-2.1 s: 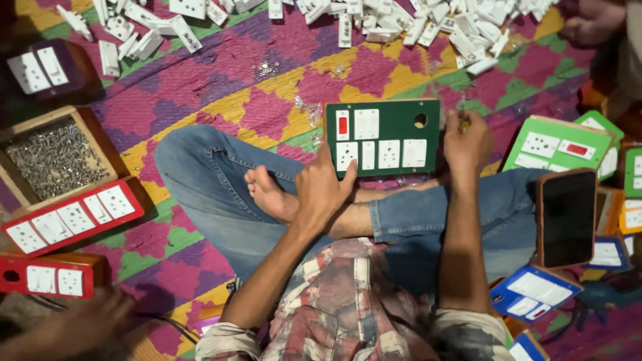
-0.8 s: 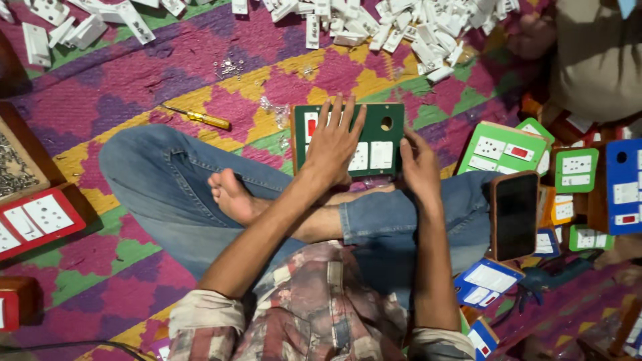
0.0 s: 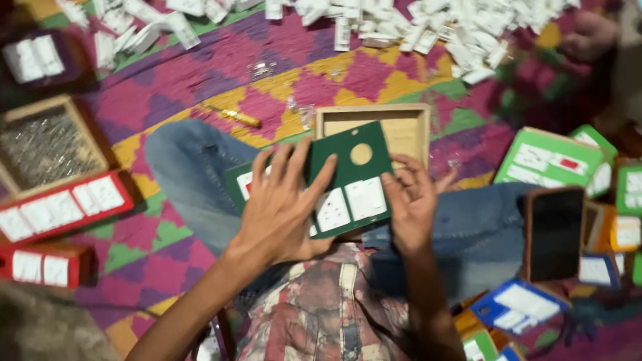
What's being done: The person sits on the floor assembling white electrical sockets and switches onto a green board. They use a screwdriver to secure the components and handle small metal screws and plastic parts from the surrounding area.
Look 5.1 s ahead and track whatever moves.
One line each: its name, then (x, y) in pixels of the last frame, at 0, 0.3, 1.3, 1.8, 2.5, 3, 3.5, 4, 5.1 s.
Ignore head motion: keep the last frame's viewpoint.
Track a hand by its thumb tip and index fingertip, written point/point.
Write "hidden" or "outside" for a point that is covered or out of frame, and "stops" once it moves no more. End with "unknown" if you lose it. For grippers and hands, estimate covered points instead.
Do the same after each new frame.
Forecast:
green switch board panel: (311, 188) (211, 216) (183, 220) (185, 218) (181, 221) (175, 218) stops
left hand: (334, 238)/(331, 157) (249, 251)/(214, 191) (234, 234)/(217, 207) (239, 241)/(217, 203) (235, 239)/(200, 204) (224, 229)/(186, 200) (229, 228)/(186, 200) (229, 234)/(185, 200) (231, 232)/(168, 195)
right hand: (384, 178)/(392, 157) (296, 163)/(290, 150) (248, 93)/(250, 89) (237, 197)/(226, 193) (212, 198)/(210, 192) (215, 196)/(220, 179) (213, 198)/(218, 167) (211, 198)/(216, 168) (215, 204)/(206, 184)

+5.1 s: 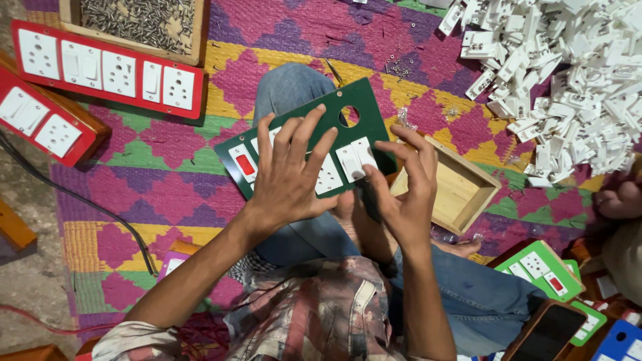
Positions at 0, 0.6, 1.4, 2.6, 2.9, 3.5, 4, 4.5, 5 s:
green switch board panel: (306, 148) (306, 150) (310, 148) (298, 137) (297, 138) (298, 141) (300, 143) (302, 144) (297, 140)
left hand: (342, 194)/(333, 131) (332, 197)/(330, 120) (336, 181)/(327, 127) (342, 176)/(350, 137) (343, 181)/(349, 137) (335, 178)/(347, 135) (334, 191)/(340, 132) (336, 191)/(339, 128) (322, 196)/(358, 138)
right hand: (367, 167)/(380, 147) (315, 170)/(314, 153) (318, 170)/(316, 144) (376, 139)/(379, 139) (366, 137)/(371, 135) (355, 137)/(372, 127) (353, 136)/(385, 120) (352, 136)/(380, 108) (418, 140)/(407, 136)

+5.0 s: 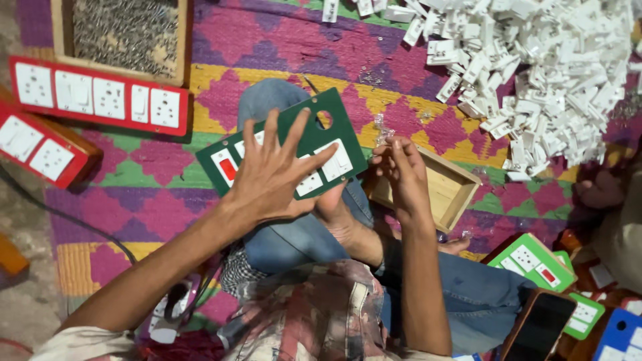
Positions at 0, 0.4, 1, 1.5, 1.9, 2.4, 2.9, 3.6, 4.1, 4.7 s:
green switch board panel: (283, 152) (299, 132) (349, 188) (386, 241) (393, 252) (395, 256) (394, 249) (386, 243) stops
left hand: (312, 204)/(338, 145) (282, 177)/(296, 83) (303, 171)/(378, 156) (362, 226)/(402, 225) (375, 238)/(411, 243) (378, 242)/(415, 246) (368, 236)/(408, 240) (359, 230)/(396, 233) stops
right hand: (398, 145)/(389, 141) (390, 108)/(394, 103) (426, 127)/(427, 126) (432, 213)/(441, 207) (439, 226)/(450, 219) (437, 225)/(451, 224) (436, 235)/(451, 229) (417, 243)/(438, 227) (420, 245)/(442, 223) (418, 243)/(440, 219)

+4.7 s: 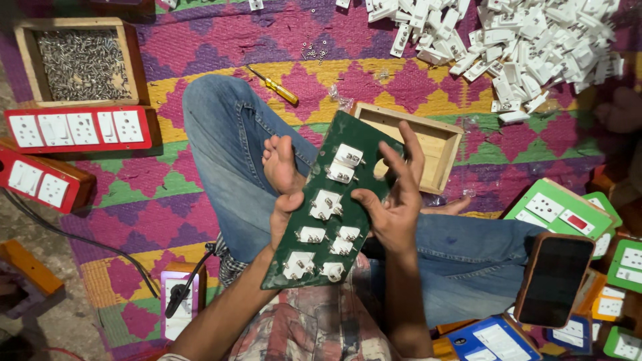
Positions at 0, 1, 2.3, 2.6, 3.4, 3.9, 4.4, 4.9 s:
green switch board panel: (331, 203) (224, 135) (219, 133) (217, 134) (224, 140) stops
left hand: (299, 193)/(343, 191) (280, 147)/(231, 101) (268, 137)/(226, 99) (269, 137)/(223, 99) (270, 143)/(224, 103) stops
right hand: (350, 196)/(371, 166) (303, 65)/(307, 55) (272, 111)/(275, 103) (264, 109)/(268, 104) (275, 109)/(288, 102) (274, 111)/(285, 93) (274, 108)/(281, 84) (272, 110)/(279, 84)

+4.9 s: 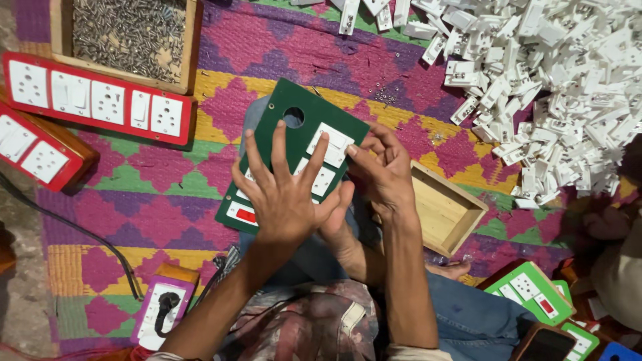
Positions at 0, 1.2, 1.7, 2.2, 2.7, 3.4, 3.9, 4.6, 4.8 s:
green switch board panel: (293, 162) (294, 164) (295, 162) (298, 162) (300, 162) (318, 200) (326, 269) (323, 184) (314, 176)
left hand: (342, 181)/(322, 133) (344, 182)/(324, 132) (344, 183)/(328, 135) (344, 187)/(329, 135) (347, 185)/(332, 137) (358, 221)/(339, 156) (304, 246)/(341, 221) (276, 260)/(343, 199) (299, 236)/(331, 196)
right hand: (351, 147)/(360, 122) (350, 144)/(362, 121) (351, 144)/(364, 121) (364, 144)/(361, 128) (355, 145)/(358, 133) (389, 178)/(387, 143) (424, 217)/(410, 214) (410, 212)/(400, 207) (386, 204)/(382, 201)

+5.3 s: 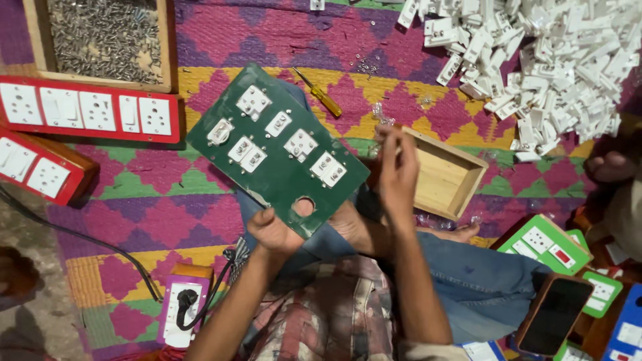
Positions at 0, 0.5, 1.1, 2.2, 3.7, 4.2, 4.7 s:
green switch board panel: (279, 150) (281, 154) (268, 151) (278, 156) (278, 153) (277, 149) (315, 161)
left hand: (266, 209)/(301, 176) (254, 209)/(302, 181) (260, 213)/(299, 185) (329, 231)/(326, 216) (320, 230)/(321, 198) (317, 226)/(318, 198) (331, 224)/(320, 217)
right hand: (385, 139)/(380, 131) (376, 66)/(382, 61) (357, 174)/(357, 164) (349, 174)/(343, 162) (348, 197)/(353, 163) (341, 189)/(352, 176) (370, 205)/(370, 184)

